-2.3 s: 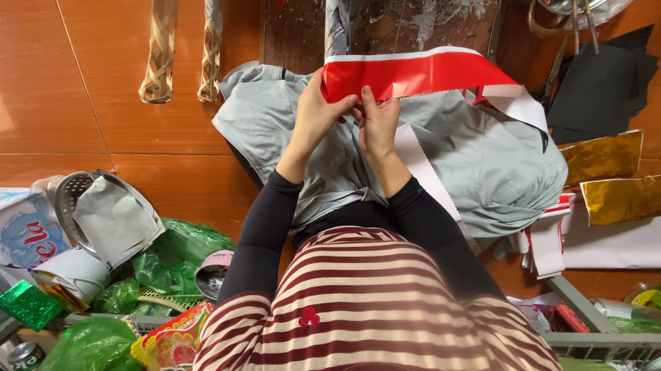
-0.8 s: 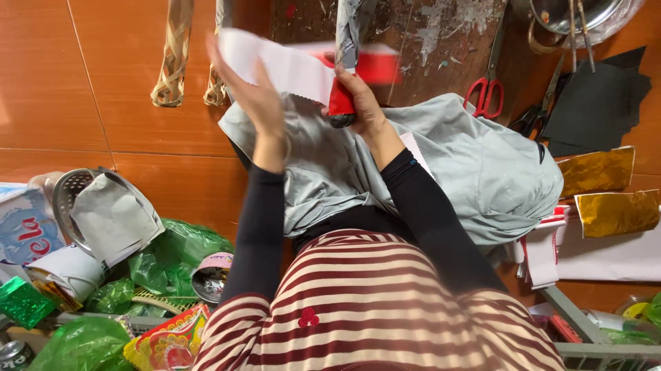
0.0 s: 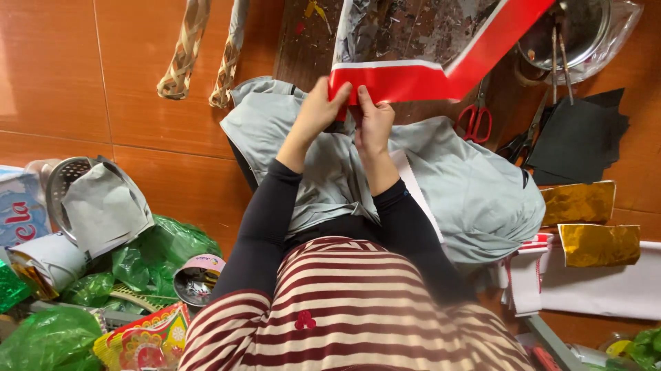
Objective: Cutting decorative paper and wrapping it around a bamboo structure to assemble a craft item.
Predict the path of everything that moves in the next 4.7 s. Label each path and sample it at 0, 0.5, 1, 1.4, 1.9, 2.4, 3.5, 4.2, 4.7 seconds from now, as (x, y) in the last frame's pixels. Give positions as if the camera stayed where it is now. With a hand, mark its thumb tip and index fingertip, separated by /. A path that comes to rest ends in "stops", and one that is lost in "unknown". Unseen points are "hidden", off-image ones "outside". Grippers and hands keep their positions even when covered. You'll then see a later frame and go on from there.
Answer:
paper-covered bamboo animal frame: (351, 29) (351, 29) (359, 31) (355, 26) outside (360, 4) outside outside outside
red paper strip with white back: (423, 80) (410, 88) (399, 87) (305, 40) (403, 66) (393, 72) (407, 55) (389, 71) (343, 80)
left hand: (350, 85)/(337, 75) (351, 100)/(342, 85) (359, 110)/(332, 67) (289, 6)/outside (364, 68)/(351, 17) (354, 85)/(337, 58) (398, 65)/(404, 5) (353, 77)/(336, 44) (333, 43)/outside
right hand: (364, 88)/(360, 90) (363, 89)/(359, 90) (347, 70)/(341, 70) (341, 66)/(336, 54) (371, 86)/(367, 83) (375, 84)/(363, 89) (387, 78)/(381, 61) (348, 50)/(354, 53) (346, 48)/(343, 48)

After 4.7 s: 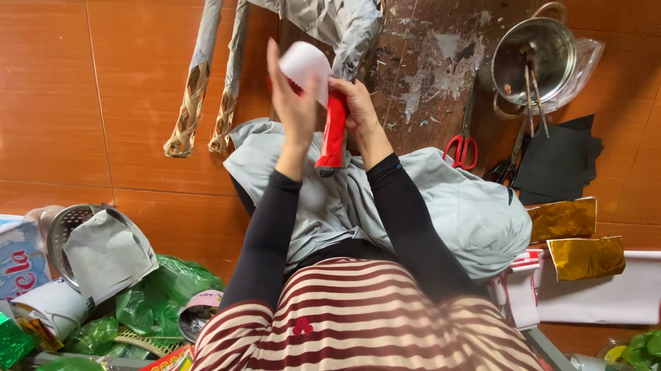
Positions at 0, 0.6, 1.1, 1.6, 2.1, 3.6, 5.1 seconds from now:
paper-covered bamboo animal frame: (346, 23) (344, 16) (345, 18) (343, 23) (339, 17) (312, 3) (299, 4)
red paper strip with white back: (330, 108) (363, 80) (362, 82) (352, 86) (340, 118) (334, 141) (342, 116)
wooden glue stick: (529, 99) (529, 99) (529, 99) (529, 99) (529, 99) (527, 86) (357, 64)
left hand: (320, 76)/(275, 42) (345, 75)/(324, 40) (352, 84)/(352, 81) (352, 90)/(349, 82) (356, 93)/(332, 50) (349, 42)/(345, 26) (312, 36)/(334, 24)
right hand: (332, 80)/(328, 80) (367, 78)/(363, 74) (401, 70)/(398, 66) (400, 67)/(402, 64) (345, 45)/(349, 69) (505, 103)/(508, 102) (379, 117)/(376, 97)

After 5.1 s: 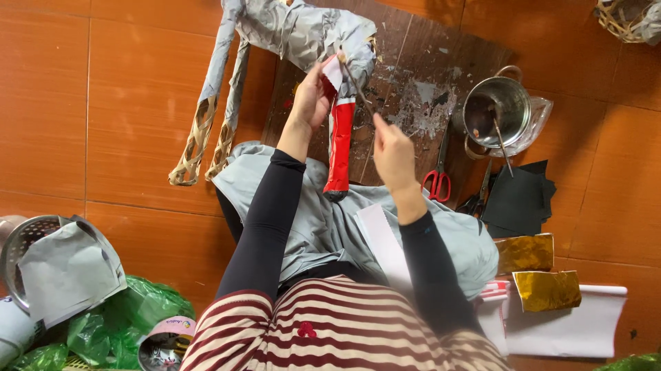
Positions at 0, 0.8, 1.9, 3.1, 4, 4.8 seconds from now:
paper-covered bamboo animal frame: (308, 35) (304, 37) (313, 36) (309, 29) (316, 52) (320, 55)
red paper strip with white back: (341, 134) (342, 133) (347, 115) (344, 112) (343, 133) (345, 142)
wooden glue stick: (357, 88) (504, 138) stops
left hand: (317, 62)/(337, 54) (321, 57)/(356, 60) (355, 116)/(345, 99) (355, 133)/(350, 132) (217, 169)/(208, 159) (348, 171)/(352, 161)
right hand: (377, 133)/(375, 115) (388, 105)/(393, 99) (359, 68)/(366, 75) (374, 28)/(384, 17) (359, 111)/(361, 93) (351, 90)/(362, 88)

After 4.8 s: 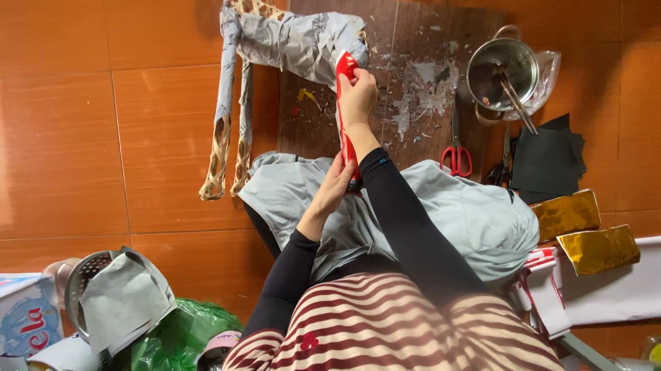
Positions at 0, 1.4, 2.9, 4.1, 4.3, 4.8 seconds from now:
paper-covered bamboo animal frame: (302, 43) (293, 45) (373, 37) (293, 125) stops
red paper strip with white back: (344, 129) (443, 93) stops
left hand: (351, 158)/(354, 147) (212, 195)/(220, 184) (296, 159)/(291, 146) (366, 227)/(355, 235) (365, 226)/(354, 234) (360, 216)/(360, 220)
right hand: (341, 74)/(353, 70) (362, 131)/(356, 124) (501, 168)/(501, 171) (524, 157)/(523, 158) (520, 149)/(525, 152) (563, 160)/(583, 158)

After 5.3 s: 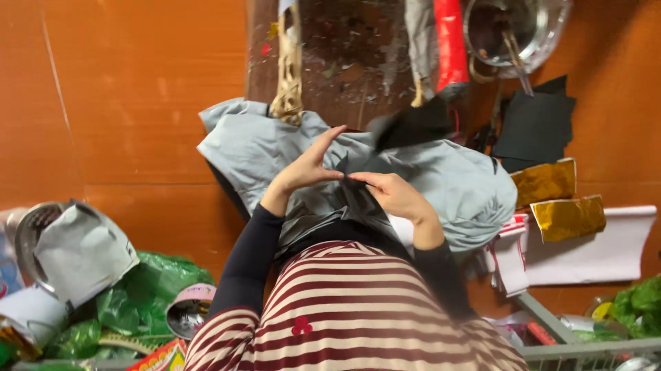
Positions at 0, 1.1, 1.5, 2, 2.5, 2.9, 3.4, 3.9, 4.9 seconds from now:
paper-covered bamboo animal frame: (289, 46) (289, 46) (289, 46) (289, 46) (289, 46) (289, 46) (289, 46) (289, 46) (299, 29)
black paper sheet: (411, 126) (281, 123) (270, 139) (300, 147) (319, 139) (302, 124) (301, 106) (288, 84) (310, 94)
black paper sheet: (418, 122) (365, 134) (363, 130) (584, 115) (543, 126) stops
left hand: (341, 172)/(342, 128) (255, 148)/(258, 138) (243, 159)/(246, 147) (265, 144)/(269, 134) (283, 142)/(287, 128) (263, 127)/(279, 121) (264, 106)/(289, 107) (285, 107)/(290, 90) (306, 61)/(300, 57)
right hand: (372, 185)/(357, 172) (344, 181)/(334, 156) (348, 157)/(343, 143) (559, 136)/(564, 121) (395, 122)/(385, 130) (329, 119)/(322, 94) (361, 114)/(358, 79) (317, 85)/(320, 80) (315, 71)/(322, 70)

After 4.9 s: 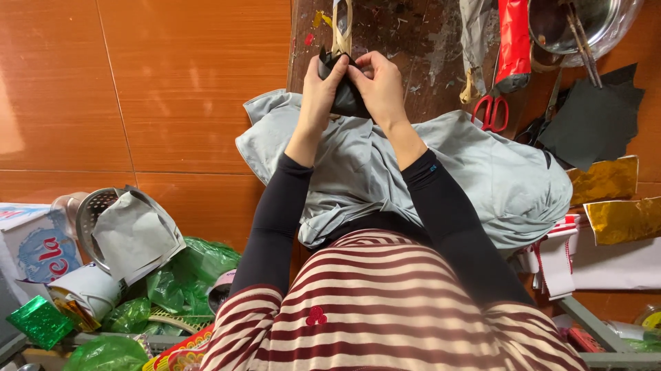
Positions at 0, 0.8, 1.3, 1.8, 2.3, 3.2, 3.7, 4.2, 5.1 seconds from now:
paper-covered bamboo animal frame: (342, 23) (337, 27) (343, 28) (348, 27) (346, 31) (382, 30) outside outside outside
red paper strip with white back: (423, 187) (423, 187) hidden hidden hidden (446, 179) (520, 191) (521, 105) (455, 125)
left hand: (341, 57)/(334, 54) (356, 70)/(351, 61) (355, 68)/(352, 71) (358, 70)/(358, 64) (353, 67)/(359, 66) (349, 71)/(351, 54) (359, 72)/(360, 54) (364, 74)/(365, 60) (341, 40)/(358, 47)
right hand: (349, 67)/(356, 66) (386, 114)/(381, 115) (355, 83)/(356, 85) (356, 82)/(361, 84) (346, 79)/(350, 73) (447, 168)/(445, 160) outside (540, 18)/(537, 18) (370, 80)/(371, 50)

